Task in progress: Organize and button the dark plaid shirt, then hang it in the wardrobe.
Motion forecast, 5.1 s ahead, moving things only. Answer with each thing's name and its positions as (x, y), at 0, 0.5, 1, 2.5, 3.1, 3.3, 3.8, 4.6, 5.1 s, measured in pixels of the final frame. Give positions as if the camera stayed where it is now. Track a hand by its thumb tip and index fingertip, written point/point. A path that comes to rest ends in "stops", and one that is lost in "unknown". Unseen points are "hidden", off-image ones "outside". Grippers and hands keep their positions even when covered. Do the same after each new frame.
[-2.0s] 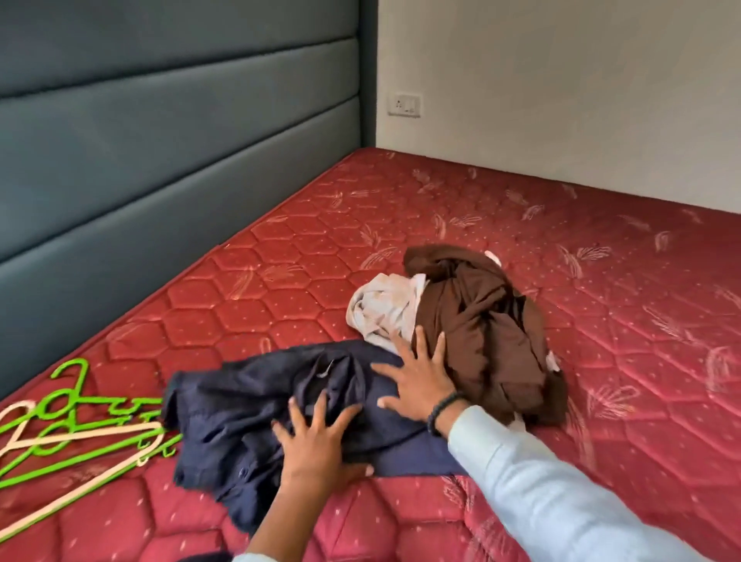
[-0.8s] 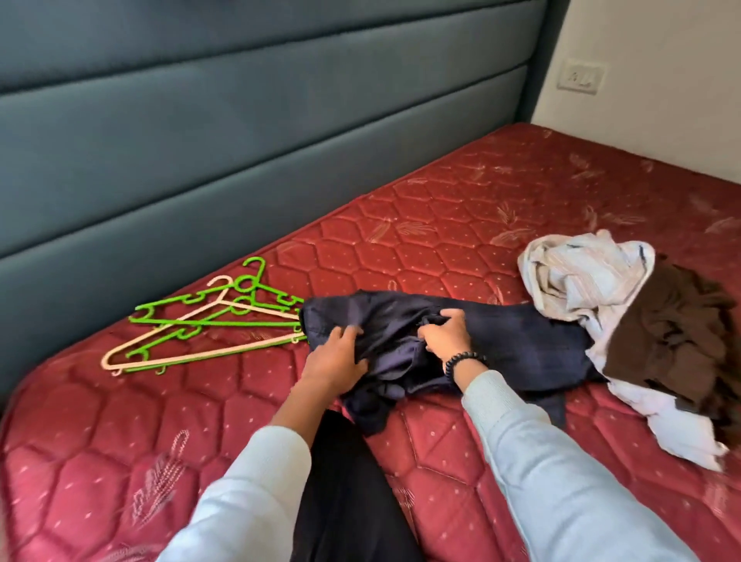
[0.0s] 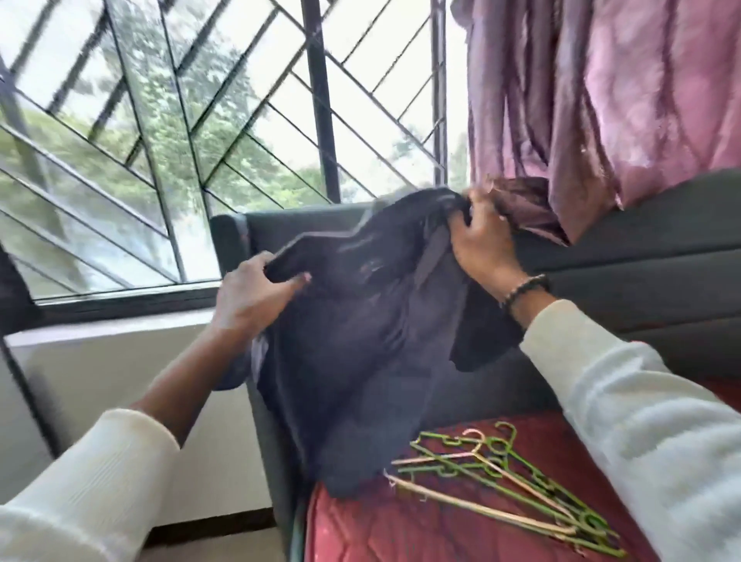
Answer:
dark plaid shirt: (365, 330) (405, 403) outside outside outside outside outside outside outside
green plastic hanger: (498, 469) (498, 469) (498, 469) (488, 470) (456, 463) (456, 477) (415, 456) (358, 508) (341, 520)
left hand: (304, 272)/(289, 275) (317, 271)/(330, 271) (359, 544)/(352, 523) (364, 559)/(352, 542) (325, 521)/(332, 510) (308, 495)/(319, 491) (306, 484)/(320, 476) (300, 489)/(307, 474) (293, 499)/(315, 487)
right hand: (452, 207)/(451, 204) (458, 264)/(452, 267) (469, 503)/(479, 518) (506, 480)/(511, 469) (499, 467)/(487, 440) (501, 476)/(484, 446) (462, 454)/(450, 431) (390, 511)/(387, 509) outside/(308, 532)

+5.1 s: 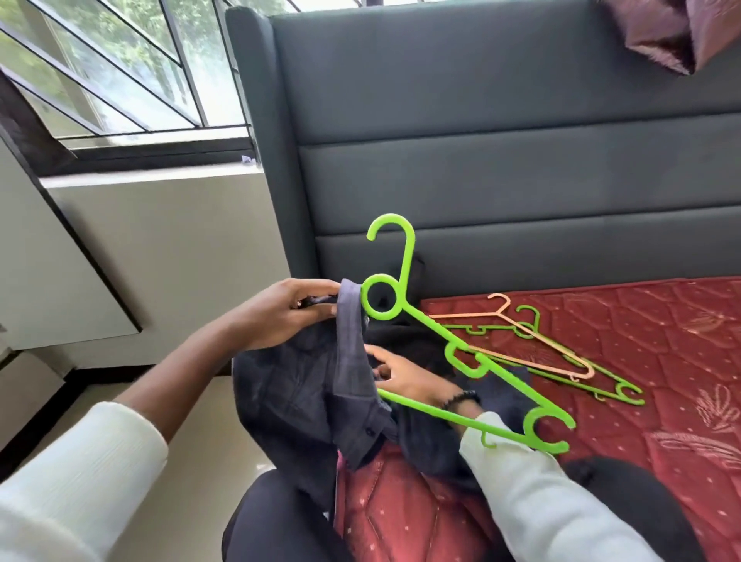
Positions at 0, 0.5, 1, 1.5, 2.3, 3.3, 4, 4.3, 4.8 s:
dark plaid shirt: (347, 406) (373, 389) (363, 388) (382, 380) (398, 367) (402, 324) (460, 329) (462, 334) (451, 331)
green plastic hanger: (388, 336) (374, 314) (383, 299) (368, 284) (381, 293) (406, 200) (493, 216) (491, 221) (463, 204)
left hand: (343, 309)/(367, 299) (323, 293)/(349, 276) (335, 273)/(357, 267) (319, 261)/(337, 255) (326, 277)/(346, 260) (363, 213)/(373, 193) (308, 216)/(323, 238) (386, 244)/(360, 243) (378, 212)/(350, 211)
right hand: (347, 387)/(350, 354) (480, 287)/(444, 306) (421, 339)/(399, 346) (469, 308)/(459, 305) (508, 233)/(516, 243) (408, 255)/(409, 269) (591, 248)/(598, 254) (589, 247)/(594, 252) (565, 245)/(562, 238)

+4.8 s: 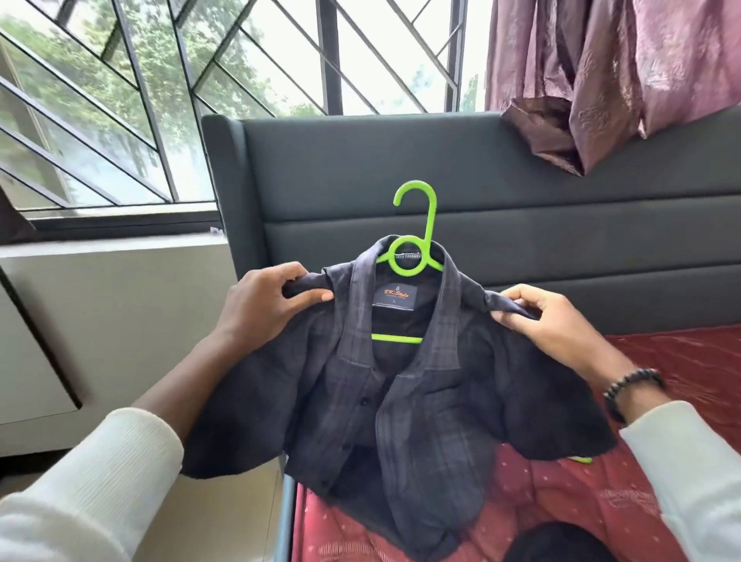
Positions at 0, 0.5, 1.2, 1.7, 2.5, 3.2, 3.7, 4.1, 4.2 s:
dark plaid shirt: (399, 400) (401, 379) (400, 436) (396, 431) (395, 431) (394, 434) stops
green plastic hanger: (405, 282) (402, 271) (397, 354) stops
left hand: (329, 291)/(305, 288) (347, 275)/(325, 279) (389, 416)/(383, 413) (384, 430)/(379, 430) (380, 415)/(383, 415) stops
right hand: (494, 316)/(491, 311) (473, 281)/(468, 294) (402, 383)/(400, 385) (393, 429)/(404, 428) (387, 418)/(390, 419) (383, 407)/(386, 412) (391, 417)/(394, 418) (390, 420)/(385, 416) (385, 421)/(382, 416)

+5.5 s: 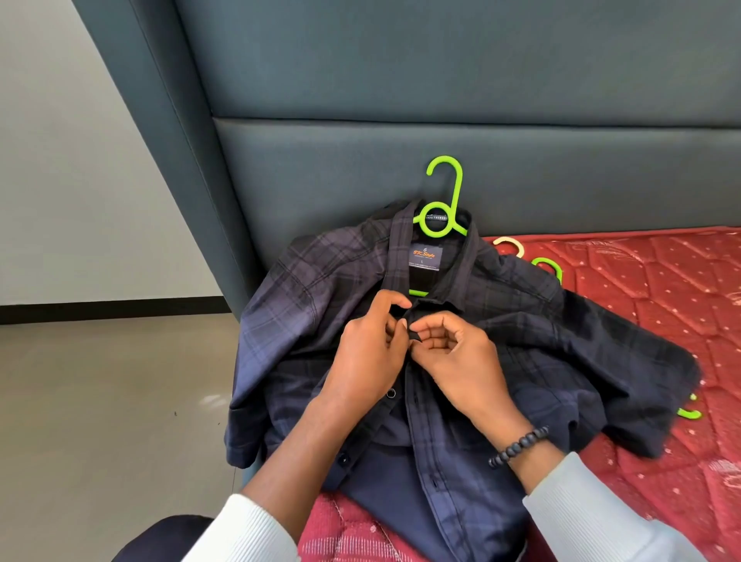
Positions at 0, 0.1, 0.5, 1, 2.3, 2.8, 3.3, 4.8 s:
dark plaid shirt: (423, 365) (420, 366) (423, 363) (421, 362) (437, 371) (433, 377) (423, 379) (422, 373)
left hand: (403, 322)/(408, 304) (400, 323)/(402, 305) (402, 317)/(397, 313) (405, 326)/(394, 311) (401, 426)/(386, 420) (399, 409)/(400, 415) (395, 407)/(396, 409) (381, 396)/(377, 391)
right hand: (410, 346)/(411, 331) (412, 349)/(409, 333) (413, 347)/(403, 330) (412, 345)/(408, 339) (432, 412)/(426, 392) (408, 410)/(417, 410) (416, 416)/(414, 412) (394, 429)/(398, 426)

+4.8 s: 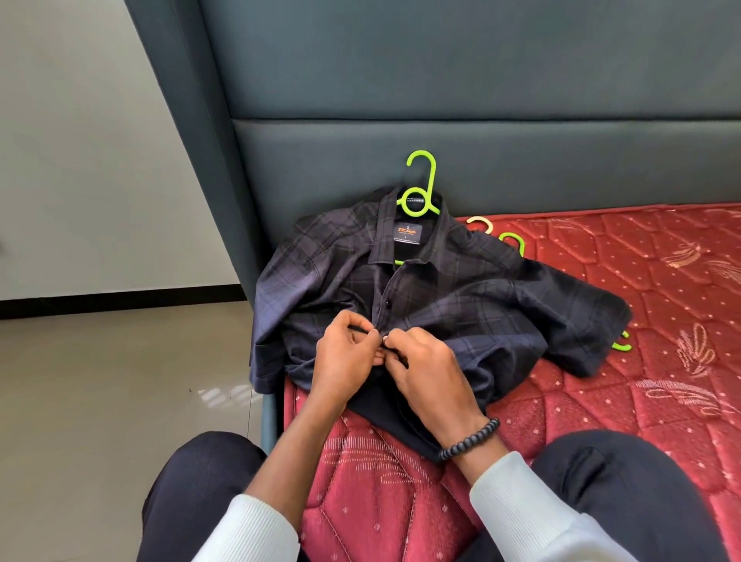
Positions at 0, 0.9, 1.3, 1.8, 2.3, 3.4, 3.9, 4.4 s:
dark plaid shirt: (405, 313) (404, 318) (424, 329) (416, 329) (407, 326) (410, 331) (409, 322) (405, 320)
left hand: (374, 334)/(370, 329) (360, 386)/(340, 372) (359, 368)/(344, 376) (373, 392)/(364, 401) (372, 406)/(368, 402) (366, 393)/(368, 381) (363, 383)/(354, 366) (376, 378)/(369, 366)
right hand: (384, 353)/(388, 352) (379, 392)/(416, 377) (406, 383)/(411, 387) (410, 390)/(408, 395) (382, 406)/(387, 405) (368, 414)/(366, 404) (378, 404)/(388, 408) (402, 384)/(410, 381)

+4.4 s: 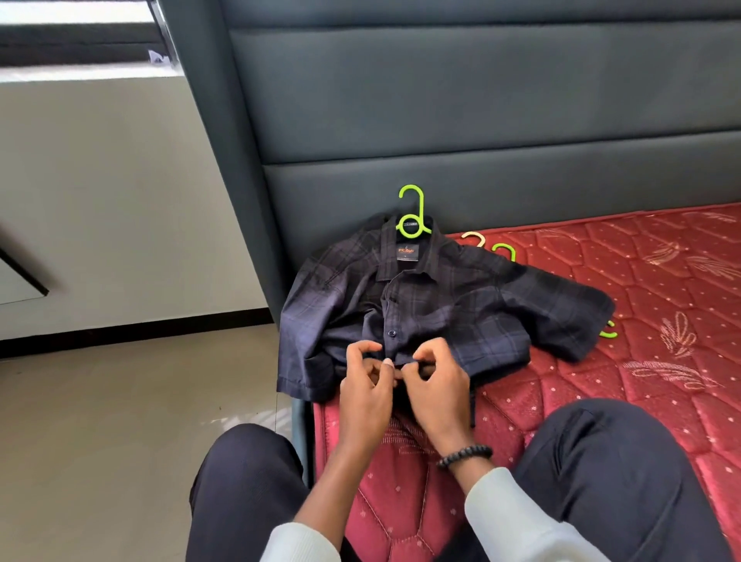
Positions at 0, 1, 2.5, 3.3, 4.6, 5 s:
dark plaid shirt: (411, 313) (430, 301) (431, 333) (428, 327) (424, 327) (422, 327)
left hand: (390, 362)/(383, 351) (362, 282)/(357, 291) (406, 392)/(395, 380) (405, 384)/(396, 376) (399, 374)/(390, 360) (398, 372)/(404, 358)
right hand: (412, 368)/(418, 362) (447, 325)/(460, 331) (414, 390)/(417, 386) (410, 391)/(407, 381) (404, 388)/(414, 389) (414, 375)/(417, 370)

